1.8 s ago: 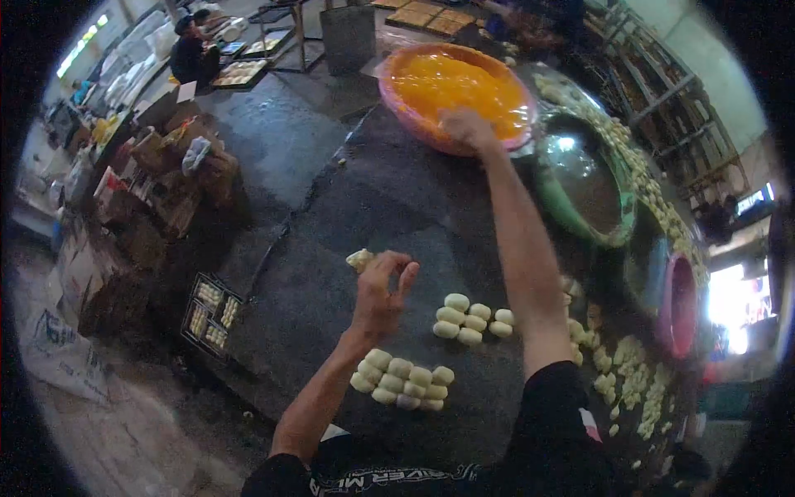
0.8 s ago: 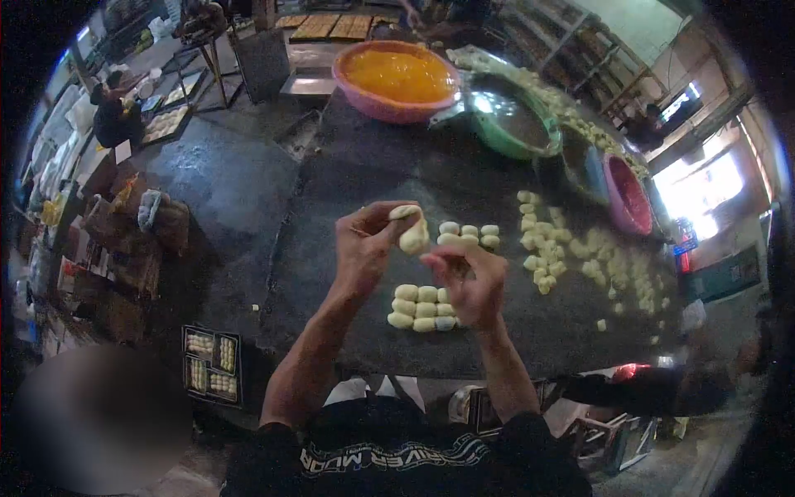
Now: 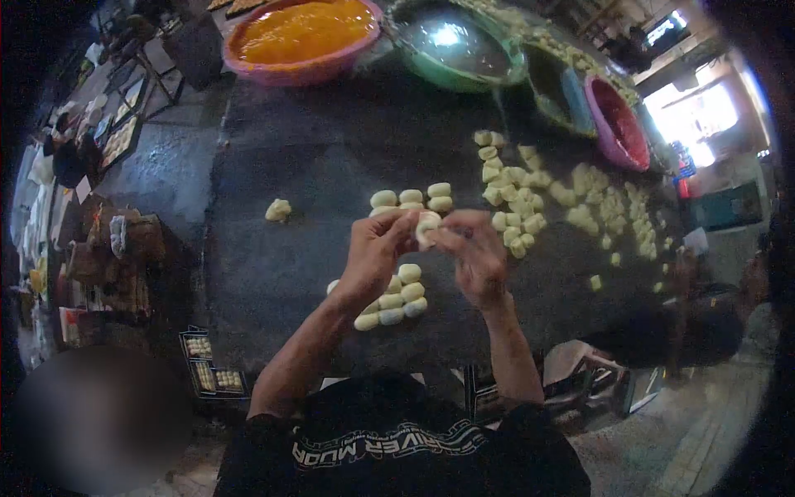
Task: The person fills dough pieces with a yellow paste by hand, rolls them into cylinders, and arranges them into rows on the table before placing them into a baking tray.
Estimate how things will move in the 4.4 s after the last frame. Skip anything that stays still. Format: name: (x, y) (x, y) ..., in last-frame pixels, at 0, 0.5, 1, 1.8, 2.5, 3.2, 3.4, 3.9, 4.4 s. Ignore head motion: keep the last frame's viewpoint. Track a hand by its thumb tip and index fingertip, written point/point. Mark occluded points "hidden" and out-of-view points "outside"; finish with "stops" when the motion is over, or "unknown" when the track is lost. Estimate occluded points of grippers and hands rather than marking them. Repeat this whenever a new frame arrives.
batch of rolled dough pieces: (410, 200) (410, 200) (411, 210) (365, 239) stops
pale dough piece: (427, 226) (448, 212) hidden hidden hidden hidden hidden hidden hidden
pale dough piece: (278, 210) (278, 210) (278, 210) (359, 157) (346, 154) stops
pale dough piece: hidden hidden hidden (471, 273) (455, 258) stops
pale dough piece: hidden hidden hidden hidden (499, 169) (420, 201) (352, 166) (307, 57) (413, 166)
pale dough piece: hidden hidden hidden hidden (405, 134) (381, 175) stops
left hand: (417, 223)/(422, 214) (449, 208)/(449, 204) (401, 228)/(400, 191) (378, 170)/(382, 154) (416, 129)/(415, 133) (443, 213)/(441, 173) (395, 192)/(401, 147) (302, 166)/(304, 165) (376, 176)/(394, 170)
right hand: (444, 238)/(443, 231) (459, 212)/(459, 205) (431, 219)/(416, 180) (488, 245)/(488, 241) (492, 184)/(500, 167) (434, 224)/(415, 198) (410, 153)/(380, 155) (292, 46)/(308, 51) (422, 178)/(424, 163)

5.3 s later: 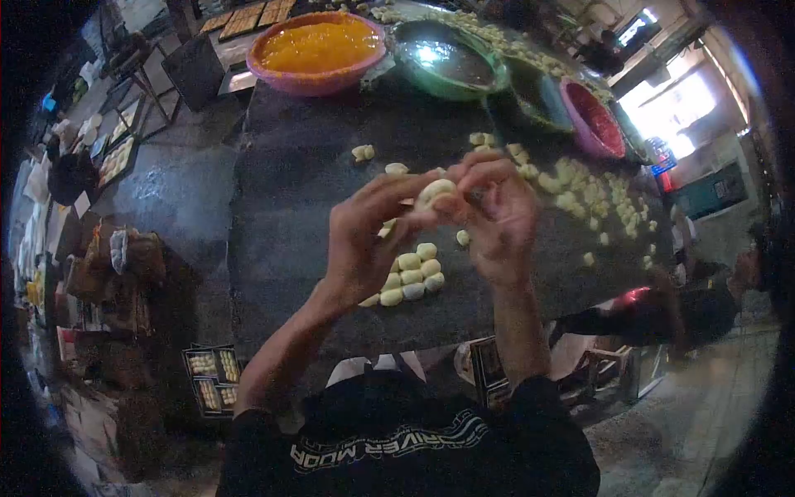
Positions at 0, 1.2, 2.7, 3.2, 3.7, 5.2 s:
pale dough piece: (396, 169) (394, 167) (444, 179) (383, 238) (415, 203) hidden
left hand: (433, 215)/(436, 181) (390, 197)/(396, 186) (412, 187)/(423, 188) (395, 210)/(397, 190) (411, 213)/(412, 193) (471, 184)/(469, 149)
right hand: (459, 194)/(461, 185) (394, 172)/(394, 162) (453, 185)/(453, 184) (384, 254)/(386, 252) (427, 216)/(427, 202) (464, 161)/(444, 160)

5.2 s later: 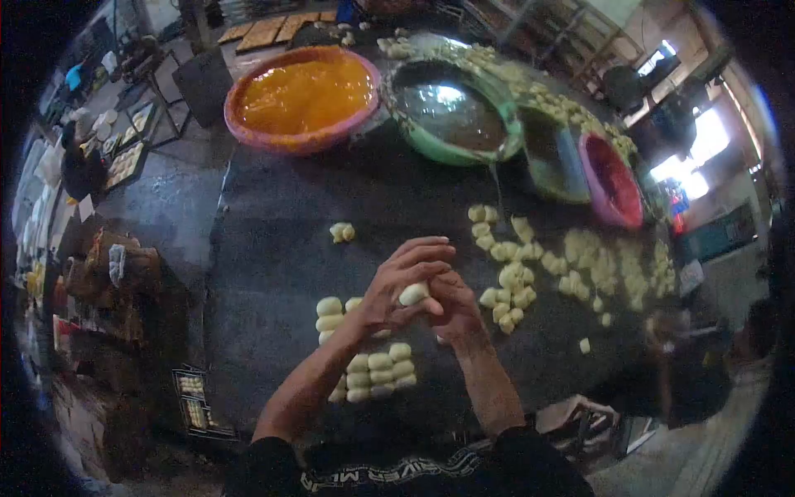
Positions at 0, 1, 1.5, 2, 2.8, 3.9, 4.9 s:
batch of rolled dough pieces: (338, 318) (338, 318) (338, 318) (338, 318) (380, 312) (479, 428) (479, 425)
pale dough piece: (414, 294) (393, 282) (339, 358) (406, 316) hidden hidden hidden
left hand: (445, 316)/(450, 268) (390, 316)/(389, 295) (295, 393)/(288, 376) (394, 324)/(401, 312) (365, 345)/(360, 302) (476, 431)/(487, 423) (361, 396)/(352, 366)
right hand: (442, 281)/(420, 276) (395, 312)/(395, 300) (303, 375)/(296, 367) (417, 340)/(412, 334) (407, 340)/(421, 301) (479, 436)/(493, 429) (394, 392)/(387, 350)

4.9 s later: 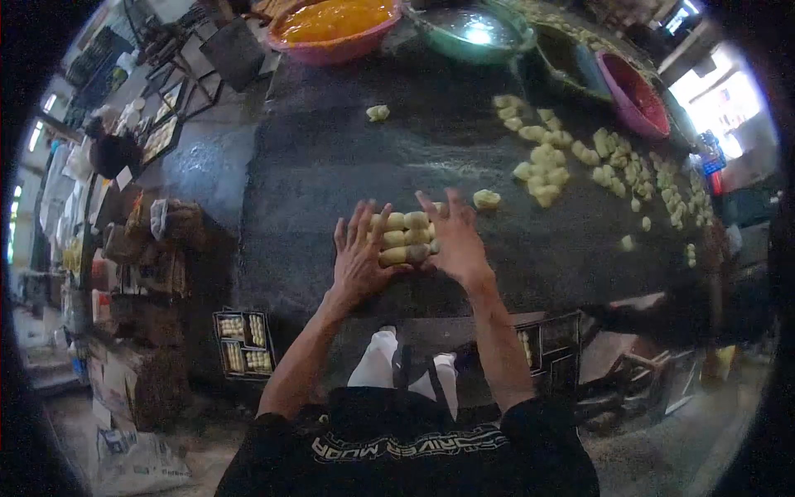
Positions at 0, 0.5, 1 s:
batch of rolled dough pieces with dark-tinted rolls: (404, 237) (529, 350) (528, 391)
left hand: (397, 255)/(388, 210) (547, 371)/(549, 342) (534, 400)/(532, 385)
right hand: (433, 253)/(423, 195) (533, 370)/(543, 348) (541, 395)/(543, 381)

